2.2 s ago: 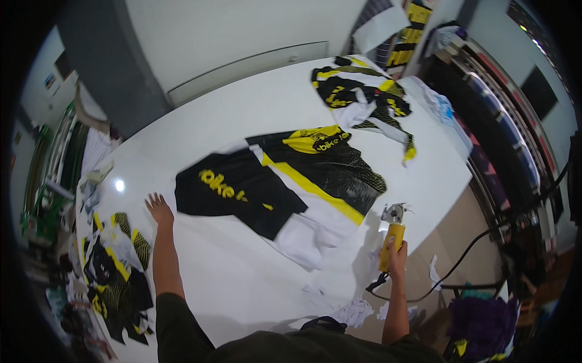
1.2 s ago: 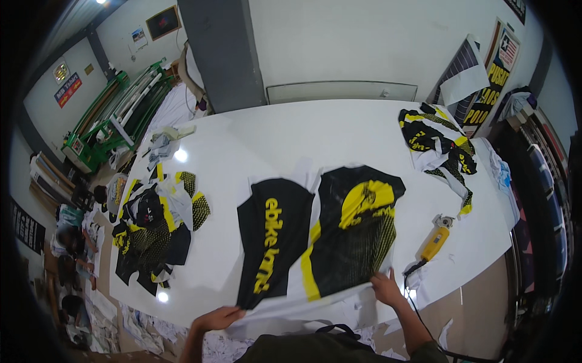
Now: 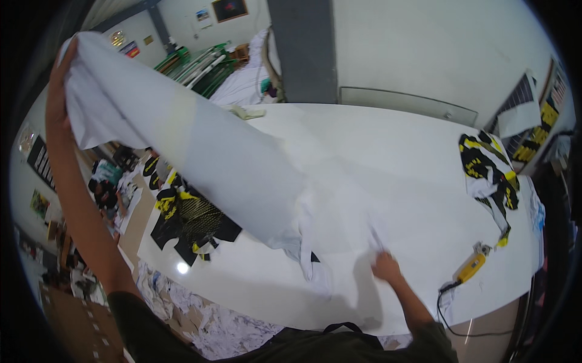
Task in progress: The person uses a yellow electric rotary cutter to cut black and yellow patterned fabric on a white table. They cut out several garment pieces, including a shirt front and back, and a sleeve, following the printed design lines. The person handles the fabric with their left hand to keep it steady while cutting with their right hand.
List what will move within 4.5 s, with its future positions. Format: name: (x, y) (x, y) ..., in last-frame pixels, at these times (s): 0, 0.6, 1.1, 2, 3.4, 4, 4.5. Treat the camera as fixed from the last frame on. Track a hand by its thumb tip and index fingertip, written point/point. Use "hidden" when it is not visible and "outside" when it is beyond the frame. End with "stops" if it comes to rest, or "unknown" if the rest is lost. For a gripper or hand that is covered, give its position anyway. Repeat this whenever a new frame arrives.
black and yellow shirt body fabric panel: (227, 172) (245, 153) (228, 230) (397, 123) (393, 200) (404, 211) (408, 204)
left hand: (76, 45)/(83, 36) (67, 103)/(95, 42) (28, 136)/(31, 126) (159, 117)/(155, 114) (286, 256)/(276, 242) (280, 273)/(270, 259) (275, 277)/(263, 267)
right hand: (371, 266)/(377, 256) (222, 259)/(221, 210) (384, 270)/(382, 247) (533, 135)/(530, 113) (437, 253)/(441, 242) (445, 262)/(453, 255) (471, 261)/(467, 271)

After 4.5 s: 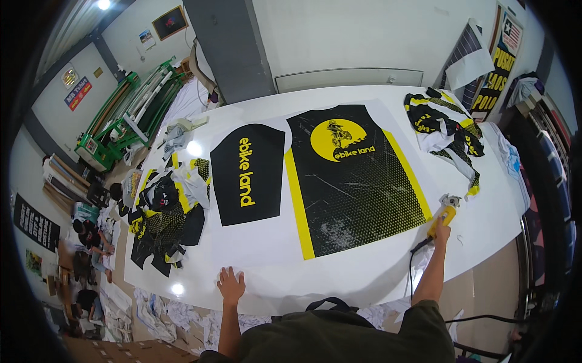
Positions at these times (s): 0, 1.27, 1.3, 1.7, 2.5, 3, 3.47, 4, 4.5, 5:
yellow electric rotary cutter: (445, 217) (314, 282) (314, 281) (311, 265) (296, 208) (290, 179) (286, 163) (285, 154) (286, 144) (287, 134)
left hand: (242, 276)/(230, 269) (244, 260)/(231, 242) (244, 260)/(231, 242) unknown
right hand: (439, 215)/(438, 225) (315, 299)/(332, 287) (315, 298)/(331, 286) (314, 283)/(329, 270) (302, 226)/(315, 216) (296, 197)/(309, 187) (291, 179)/(304, 171) (289, 169)/(303, 161) (290, 159)/(305, 148) (291, 148)/(304, 137)

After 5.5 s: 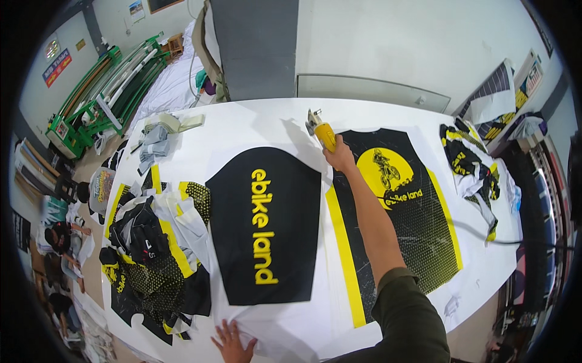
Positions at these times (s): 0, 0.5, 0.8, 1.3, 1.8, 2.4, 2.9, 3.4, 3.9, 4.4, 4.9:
yellow electric rotary cutter: (324, 134) (375, 232) (409, 278) (391, 348) (375, 352) (356, 348) (354, 346) (353, 343) (354, 338) (360, 328) (359, 319)
black sleeve fabric panel with yellow lettering: (264, 227) (249, 276) (238, 298) (239, 319) stops
left hand: (257, 343)/(233, 322) (278, 332)/(262, 315) (238, 361)/(225, 346) (286, 315)/(283, 301) (306, 287)/(303, 267) (293, 298)/(286, 278) (282, 323)/(271, 303) unknown
right hand: (325, 152)/(337, 139) (369, 247)/(375, 238) (401, 295)/(410, 285) outside/(401, 354) outside/(385, 358) outside/(367, 354) (344, 361)/(366, 351) (342, 359)/(364, 349) (344, 354)/(365, 344) (352, 347)/(373, 333) (357, 337)/(374, 320)

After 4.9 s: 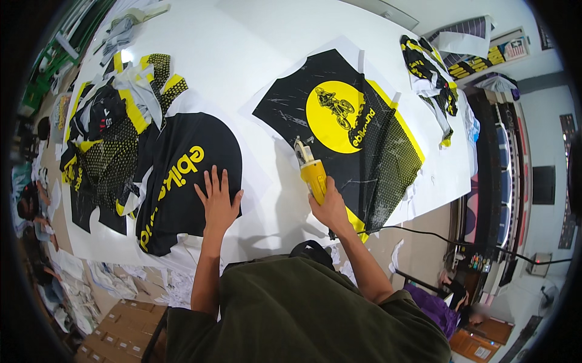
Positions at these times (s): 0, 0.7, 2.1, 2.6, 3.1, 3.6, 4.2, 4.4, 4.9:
yellow electric rotary cutter: (313, 174) (309, 155) (282, 121) (262, 105) (363, 126) (410, 171) (378, 150) (368, 162) (339, 227)
black and yellow shirt body fabric panel: (347, 136) (347, 136) (347, 136) (347, 136) (347, 136) (342, 130) (272, 58) (262, 70) (262, 81)
left hand: (240, 192)/(223, 172) (251, 209)/(230, 192) unknown
right hand: (312, 196)/(328, 178) (313, 176)/(326, 154) (293, 140)/(297, 117) (272, 122)/(277, 102) (364, 130)/(363, 127) (408, 176)/(409, 174) (377, 161)/(379, 156) (368, 174)/(372, 168) (338, 245)/(351, 231)

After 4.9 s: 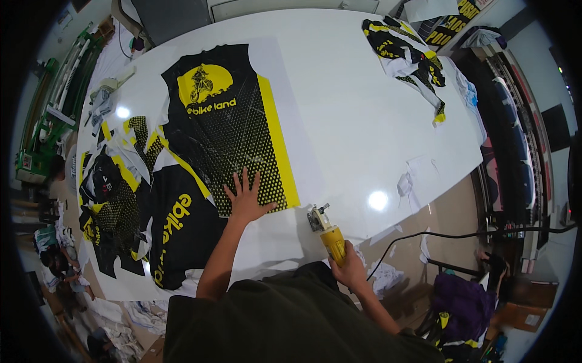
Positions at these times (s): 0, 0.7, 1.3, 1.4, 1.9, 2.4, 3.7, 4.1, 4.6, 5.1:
yellow electric rotary cutter: (331, 240) (321, 235) (320, 245) (321, 246) (321, 241) (320, 240) (314, 240) (313, 250) (307, 273) (305, 273)
black and yellow shirt body fabric panel: (226, 116) (229, 131) stops
right hand: (332, 258)/(345, 241) (318, 255)/(336, 241) (326, 264)/(336, 245) (328, 264)/(335, 245) (334, 258)/(335, 238) (336, 255)/(333, 235) (336, 253)/(327, 232) (332, 257)/(321, 239) (327, 277)/(313, 262) (324, 280)/(314, 261)

